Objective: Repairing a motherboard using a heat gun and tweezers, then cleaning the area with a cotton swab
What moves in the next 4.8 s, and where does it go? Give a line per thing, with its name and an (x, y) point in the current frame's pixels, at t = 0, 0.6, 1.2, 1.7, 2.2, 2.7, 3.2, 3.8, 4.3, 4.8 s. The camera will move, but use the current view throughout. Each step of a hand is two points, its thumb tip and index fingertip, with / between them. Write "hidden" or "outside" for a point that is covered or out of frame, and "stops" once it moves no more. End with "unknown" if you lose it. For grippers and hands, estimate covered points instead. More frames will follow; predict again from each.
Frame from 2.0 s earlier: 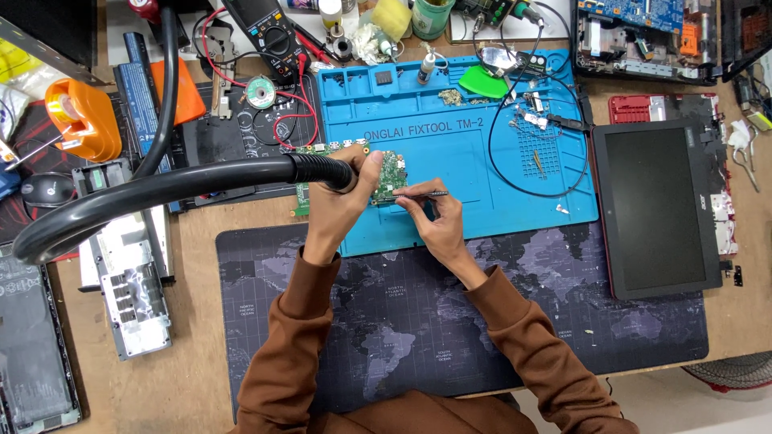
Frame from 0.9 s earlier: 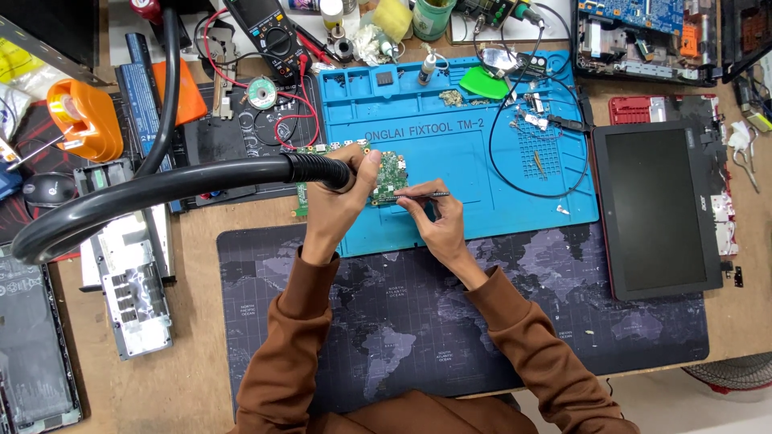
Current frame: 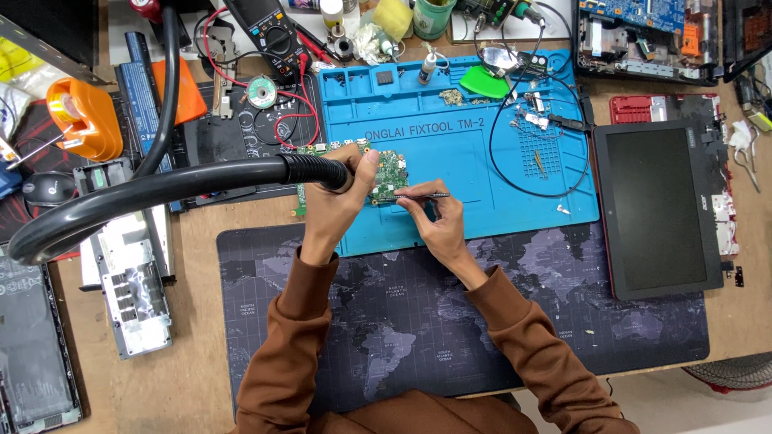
right hand: (399, 196)/(407, 195) (400, 196)/(407, 196) (396, 199)/(404, 198) (396, 199)/(401, 197) (395, 200)/(402, 198) (395, 199)/(402, 198) (393, 199)/(400, 196) (395, 198)/(401, 195) (395, 199)/(402, 196) (416, 193)/(422, 191)

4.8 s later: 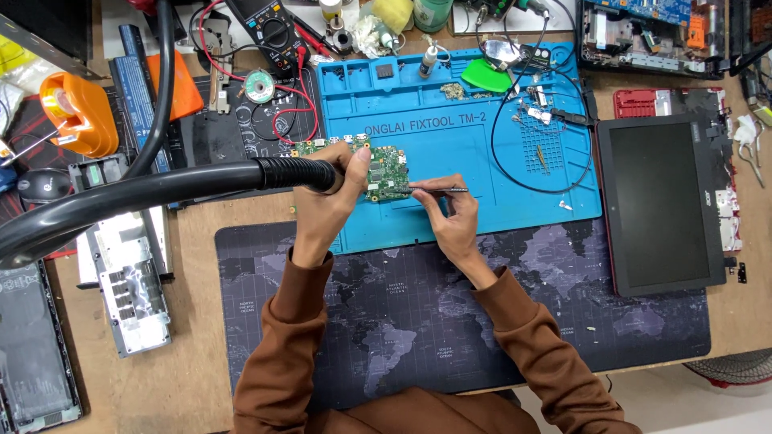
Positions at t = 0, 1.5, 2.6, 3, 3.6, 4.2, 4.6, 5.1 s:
black heat gun with hose: (326, 176) (330, 173) (335, 172) (335, 172) (330, 170) (308, 125) (310, 74) (313, 74)
metal tweezers: (431, 190) (428, 189) (418, 196) (418, 196) (418, 197) (432, 111) (411, 90) (411, 89)
left hand: (367, 146)/(356, 190) (370, 141)/(360, 187) (376, 145)/(363, 187) (374, 146)/(366, 186) (370, 142)/(360, 184) (338, 85)/(341, 131) (334, 29)/(341, 76) (334, 32)/(342, 74)
right hand: (416, 190)/(422, 187) (414, 189)/(420, 186) (396, 194)/(401, 193) (396, 195)/(401, 194) (395, 196)/(401, 194) (420, 106)/(425, 106) (402, 90)/(408, 87) (400, 90)/(403, 86)

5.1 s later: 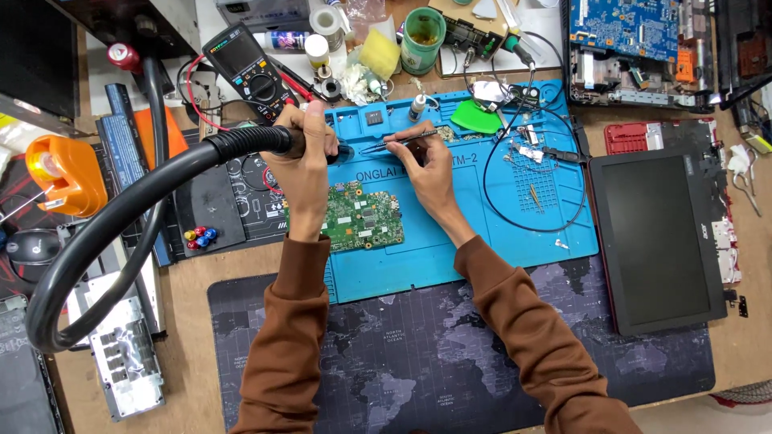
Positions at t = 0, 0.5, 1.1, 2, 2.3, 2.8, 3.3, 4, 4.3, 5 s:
black heat gun with hose: (299, 142) (276, 175) (286, 233) (316, 229) (318, 232) stops
metal tweezers: (401, 141) (397, 143) (412, 222) (408, 241) stops
left hand: (318, 101)/(328, 139) (289, 131)/(301, 169) (306, 195)/(314, 230) (359, 202)/(347, 246) (359, 203)/(351, 248) stops
right hand: (390, 142)/(392, 138) (386, 140)/(391, 138) (394, 226)/(399, 224) (389, 244)/(395, 242) stops

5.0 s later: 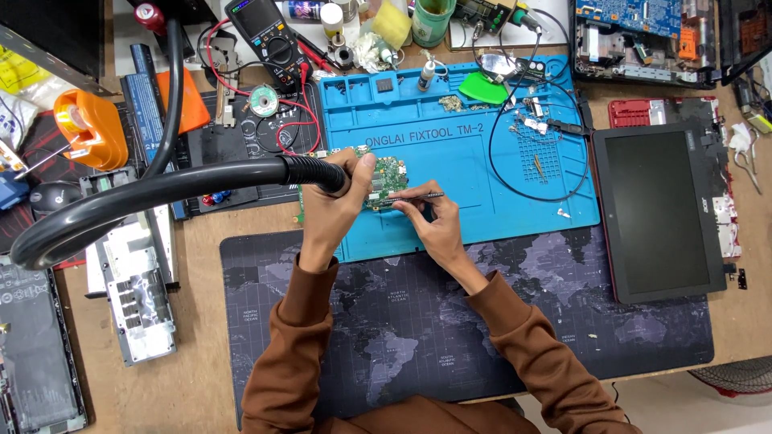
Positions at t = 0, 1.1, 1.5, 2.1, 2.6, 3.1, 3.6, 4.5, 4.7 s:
black heat gun with hose: (334, 180) (335, 179) (335, 179) (335, 180) (328, 179) (329, 176) (324, 173) (318, 179) (321, 182)
metal tweezers: (415, 198) (416, 201) (416, 201) (416, 201) (426, 190) (440, 103) (408, 106) (422, 135) (414, 176)
right hand: (394, 201)/(402, 197) (392, 204)/(401, 201) (393, 202)/(400, 201) (394, 202)/(402, 200) (407, 190)/(412, 189) (422, 102)/(430, 100) (393, 106)/(400, 104) (429, 130)/(432, 131) (430, 169)/(417, 176)

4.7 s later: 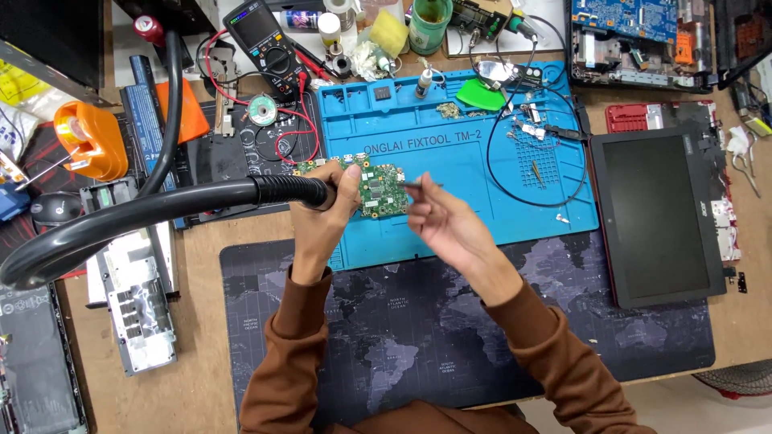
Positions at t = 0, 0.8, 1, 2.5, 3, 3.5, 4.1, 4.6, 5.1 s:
black heat gun with hose: (320, 193) (323, 189) (329, 186) (333, 189) stops
metal tweezers: (413, 184) (431, 201) (418, 203) stops
right hand: (428, 177)/(415, 185) (414, 203)/(420, 200) (397, 208)/(403, 204) (391, 208)/(399, 206) (393, 208)/(399, 206) (398, 207)/(404, 205) (392, 209)/(398, 206) stops

